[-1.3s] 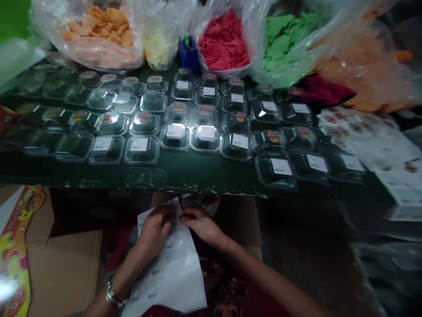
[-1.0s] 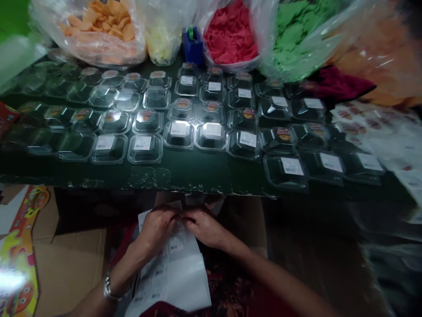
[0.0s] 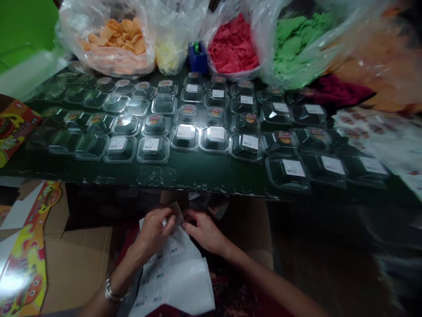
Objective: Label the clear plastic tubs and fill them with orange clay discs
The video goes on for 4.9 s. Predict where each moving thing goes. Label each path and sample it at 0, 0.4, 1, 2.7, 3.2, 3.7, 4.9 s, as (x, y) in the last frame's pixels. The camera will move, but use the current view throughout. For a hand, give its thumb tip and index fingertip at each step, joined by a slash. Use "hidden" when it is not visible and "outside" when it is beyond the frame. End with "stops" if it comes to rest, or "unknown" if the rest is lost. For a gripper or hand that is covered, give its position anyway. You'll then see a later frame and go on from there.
white barcode label sheet: (173, 269) (173, 282) (171, 291) hidden hidden hidden (177, 242)
white barcode sticker: (165, 222) hidden hidden (86, 139) (91, 144) hidden (88, 141)
left hand: (173, 215)/(179, 216) (170, 223)/(175, 226) (159, 236)/(164, 237) (79, 131)/(78, 136) (84, 137)/(85, 140) (86, 141)/(95, 142) (182, 236)/(184, 235)
right hand: (183, 224)/(179, 225) (180, 229)/(174, 235) (171, 239)/(170, 249) unknown

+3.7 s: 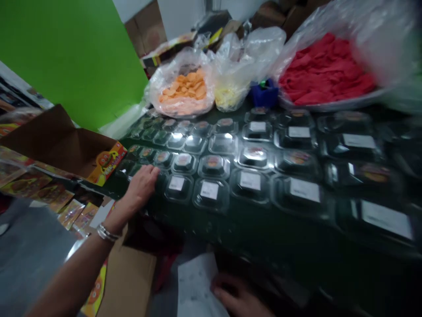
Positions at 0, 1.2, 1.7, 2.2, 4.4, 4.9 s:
white barcode label sheet: hidden outside outside outside hidden (222, 313)
white barcode sticker: hidden hidden hidden outside (138, 168) (139, 171)
left hand: (150, 174)/(156, 175) outside (226, 303)/(229, 309) (222, 309)/outside (135, 166)/(135, 168) (161, 226)/(162, 220)

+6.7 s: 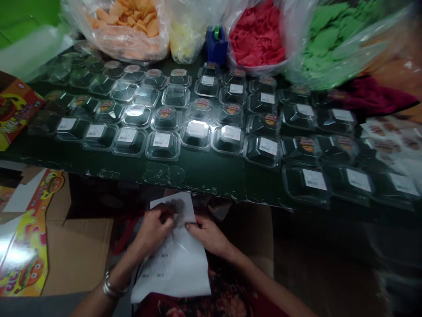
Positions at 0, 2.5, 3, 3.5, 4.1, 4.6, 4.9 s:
white barcode label sheet: (175, 251) hidden hidden (113, 219) (231, 246) (260, 222) (245, 211)
white barcode sticker: hidden (3, 103) (13, 111) (24, 113) (37, 116) stops
left hand: (168, 218)/(173, 216) (28, 106)/(25, 111) (37, 115)/(40, 119) (30, 114)/(45, 115) (219, 240)/(224, 193) (263, 212)/(258, 213) (241, 200)/(239, 206)

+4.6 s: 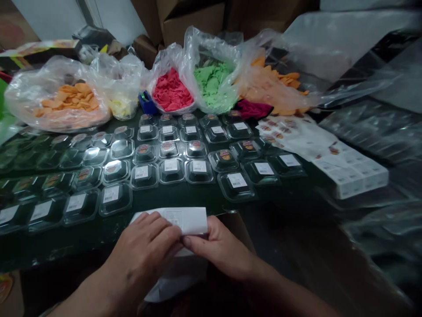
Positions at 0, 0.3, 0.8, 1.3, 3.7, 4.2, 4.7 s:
white barcode label sheet: (179, 247) (173, 239) (164, 221) (169, 227) hidden hidden (151, 221)
left hand: (176, 238)/(180, 238) (170, 231)/(175, 235) (152, 200)/(152, 207) (159, 216)/(167, 219) (116, 141)/(116, 143) (118, 147)/(117, 148) (123, 147)/(127, 145)
right hand: (181, 243)/(166, 229) (178, 236)/(158, 240) (184, 216)/(169, 205) (171, 205)/(160, 220) unknown

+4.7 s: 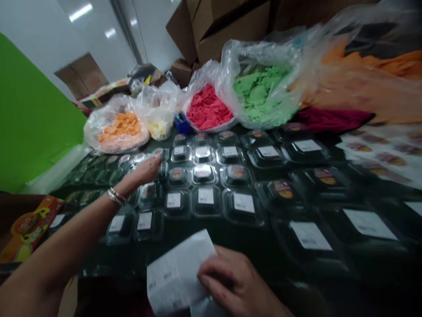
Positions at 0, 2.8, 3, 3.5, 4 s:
white barcode label sheet: (181, 275) outside outside outside outside
right hand: (203, 277)/(201, 289) outside outside outside outside

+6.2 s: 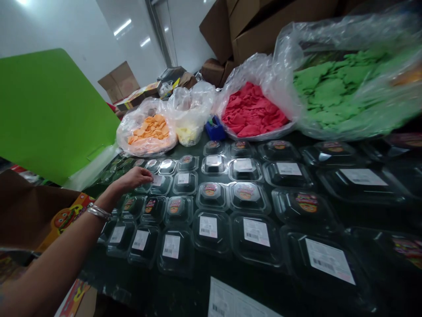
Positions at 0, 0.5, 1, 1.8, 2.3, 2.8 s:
left hand: (154, 181)/(152, 183) (156, 183)/(154, 185) (155, 201)/(147, 192) unknown

